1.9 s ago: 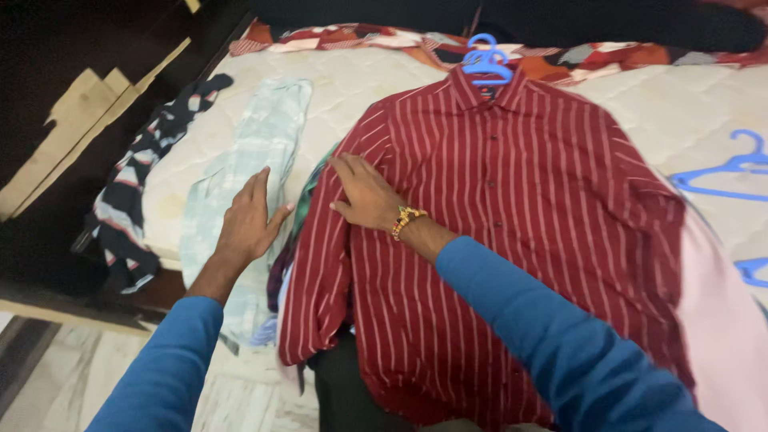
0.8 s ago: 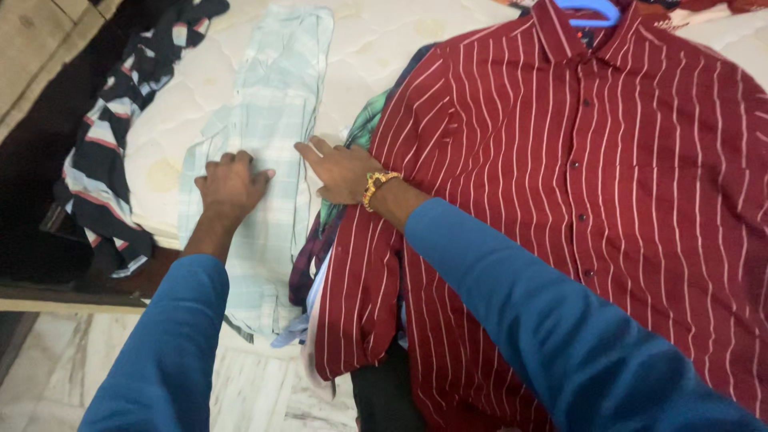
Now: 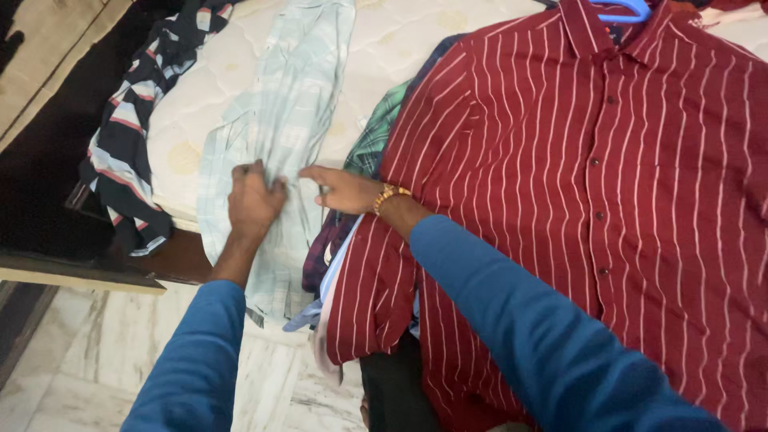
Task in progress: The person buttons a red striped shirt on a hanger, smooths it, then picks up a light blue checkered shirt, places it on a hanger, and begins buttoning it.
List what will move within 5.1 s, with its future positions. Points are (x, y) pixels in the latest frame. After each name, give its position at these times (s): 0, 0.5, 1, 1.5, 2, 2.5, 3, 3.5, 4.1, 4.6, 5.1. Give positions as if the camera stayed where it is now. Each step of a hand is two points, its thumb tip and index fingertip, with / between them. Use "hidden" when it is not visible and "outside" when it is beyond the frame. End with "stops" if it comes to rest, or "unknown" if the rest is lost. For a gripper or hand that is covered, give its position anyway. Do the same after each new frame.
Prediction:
light blue checkered shirt: (276, 156) (275, 184) (269, 270) outside outside outside (567, 397) (558, 399) (533, 380) (560, 362) (645, 363)
left hand: (285, 179)/(259, 159) (243, 193)/(241, 175) (222, 251)/(236, 281) (90, 228)/(170, 245) (486, 194)/(533, 213) (585, 220)/(600, 189) (477, 203)/(452, 165) (556, 229)/(561, 224) (492, 214)/(473, 189) (508, 211)/(485, 200) (545, 207)/(521, 196)
right hand: (319, 205)/(302, 176) (291, 178)/(305, 171) (282, 207)/(252, 225) (187, 350)/(111, 385) (652, 259)/(582, 244) (748, 296)/(712, 273) (591, 254)/(605, 214) (579, 226)/(595, 191) (523, 210)/(546, 213) (648, 173)/(643, 166) outside

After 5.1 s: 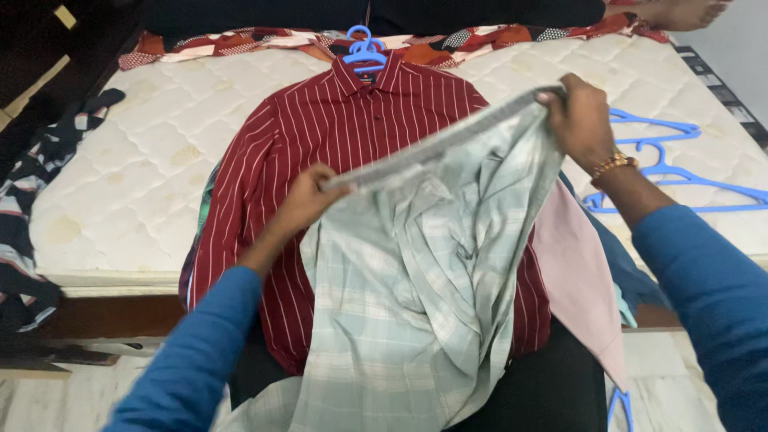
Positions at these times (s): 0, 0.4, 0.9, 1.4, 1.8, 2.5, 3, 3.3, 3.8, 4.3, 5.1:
light blue checkered shirt: (414, 270) (463, 343) (396, 232) (379, 241) (372, 250) (394, 259) (406, 256) (406, 247) (407, 239) (407, 244) (413, 244)
left hand: (349, 189)/(337, 187) (280, 318)/(291, 312) (290, 104)/(282, 99) (276, 125)/(257, 104) (291, 228)/(267, 229) (348, 228)/(345, 212) (341, 258)/(324, 267) (309, 227)/(310, 240) (277, 213)/(277, 204) (293, 196)/(290, 177) (306, 291)/(313, 286)
right hand: (540, 93)/(558, 94) (624, 171)/(618, 174) (516, 48)/(514, 54) (453, 132)/(467, 96) (390, 191)/(386, 167) (409, 174)/(403, 176) (441, 161)/(457, 153) (381, 298)/(362, 281) (380, 293)/(396, 280) (326, 244)/(340, 252) (382, 197)/(359, 202)

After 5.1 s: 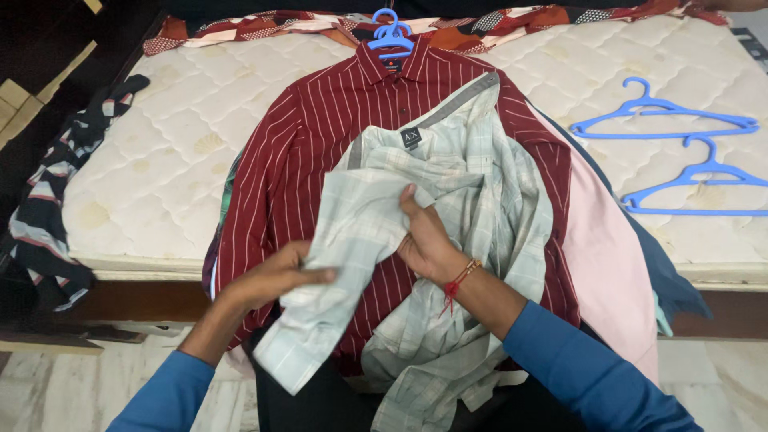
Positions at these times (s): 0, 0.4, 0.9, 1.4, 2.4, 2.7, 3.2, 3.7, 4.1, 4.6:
light blue checkered shirt: (438, 234) (432, 240) (423, 247) (420, 229) (434, 250) (427, 253) (417, 216) (397, 213) (403, 230) (401, 225)
left hand: (329, 277)/(336, 273) (297, 254)/(296, 245) (242, 360)/(219, 367) (289, 239)/(276, 244) (410, 236)/(415, 218) (365, 241)/(369, 192) (314, 116)/(304, 128) (294, 78)/(286, 78) (335, 177)/(321, 153) (408, 238)/(389, 235)
right hand: (409, 185)/(384, 189) (347, 250)/(315, 282) (331, 312)/(318, 341) (396, 248)/(394, 267) (466, 137)/(462, 121) (481, 132)/(484, 112) (484, 85)/(478, 91) (465, 91)/(474, 62) (460, 155)/(478, 106) (423, 226)/(421, 235)

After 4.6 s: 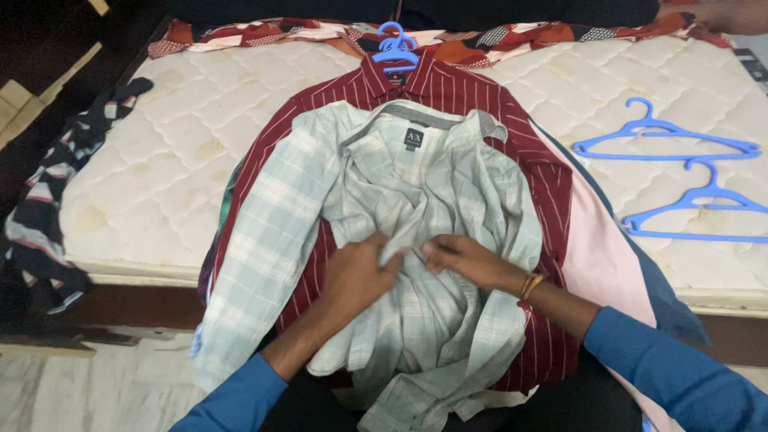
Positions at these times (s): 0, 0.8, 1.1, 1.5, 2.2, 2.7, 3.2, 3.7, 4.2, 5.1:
light blue checkered shirt: (402, 246) (403, 256) (389, 252) (391, 251) (395, 253) (392, 249) (393, 245) (389, 244) (388, 244) (388, 229)
left hand: (409, 261)/(389, 257) (298, 256)/(296, 233) (186, 254)/(170, 233) (389, 298)/(386, 258) (344, 257)/(340, 243) (516, 347)/(499, 338) (664, 387)/(661, 351) outside (593, 300)/(593, 297) (509, 221)/(512, 218)
right hand: (426, 247)/(423, 255) (425, 225)/(403, 234) (459, 244)/(461, 243) (462, 304)/(470, 274) (602, 240)/(601, 235) (612, 177)/(595, 178) (582, 229)/(622, 256) (627, 257)/(627, 250) (616, 240)/(608, 254) (691, 333)/(672, 345)

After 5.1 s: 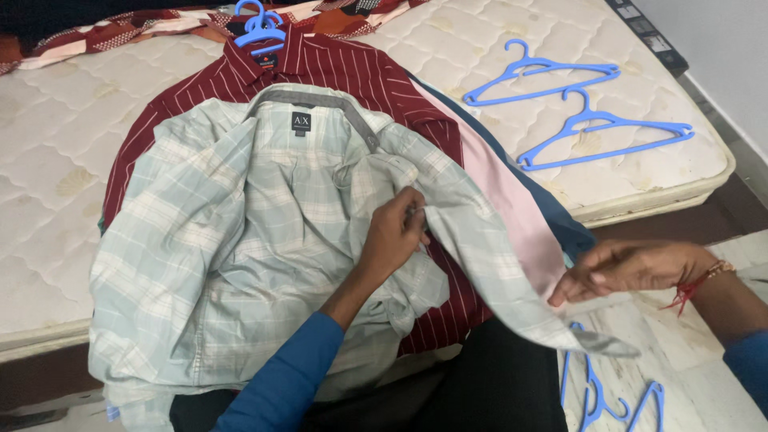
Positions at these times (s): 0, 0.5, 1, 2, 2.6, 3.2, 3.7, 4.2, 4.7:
light blue checkered shirt: (300, 246) (294, 245) (302, 245) (301, 247) (300, 256) (321, 252) (321, 233) (304, 213) (304, 236)
left hand: (422, 210)/(425, 207) (421, 211)/(421, 210) (411, 210)/(410, 209) (418, 229)/(412, 238) (359, 188)/(356, 188) (255, 168)/(230, 141) (274, 170)/(261, 165) (155, 69)/(162, 81) (314, 200)/(297, 162)
right hand: (598, 283)/(588, 294) (504, 276)/(513, 282) (551, 200)/(533, 213) (582, 242)/(565, 240) (507, 171)/(498, 176) (371, 153)/(395, 148) (392, 51)/(405, 41) (368, 19)/(379, 10) (356, 210)/(375, 205)

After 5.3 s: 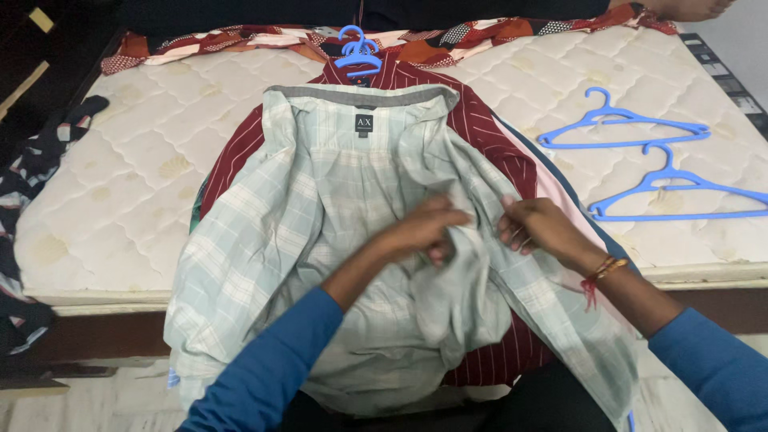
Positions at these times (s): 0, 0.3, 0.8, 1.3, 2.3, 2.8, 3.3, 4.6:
light blue checkered shirt: (360, 246) (368, 252) (370, 260) (377, 265) (362, 257) (367, 264) (373, 265) (360, 238)
left hand: (468, 216)/(464, 214) (569, 333)/(532, 325) (567, 379)/(571, 372) (310, 281)/(326, 250) (229, 402)/(252, 391) (286, 422)/(279, 411) (270, 242)/(248, 229) (540, 197)/(541, 164)
right hand: (503, 201)/(501, 231) (504, 242)/(503, 244) (578, 237)/(567, 237) (462, 237)/(459, 228) (383, 266)/(382, 262) (391, 261)/(390, 258) (431, 224)/(429, 215) (613, 233)/(614, 215)

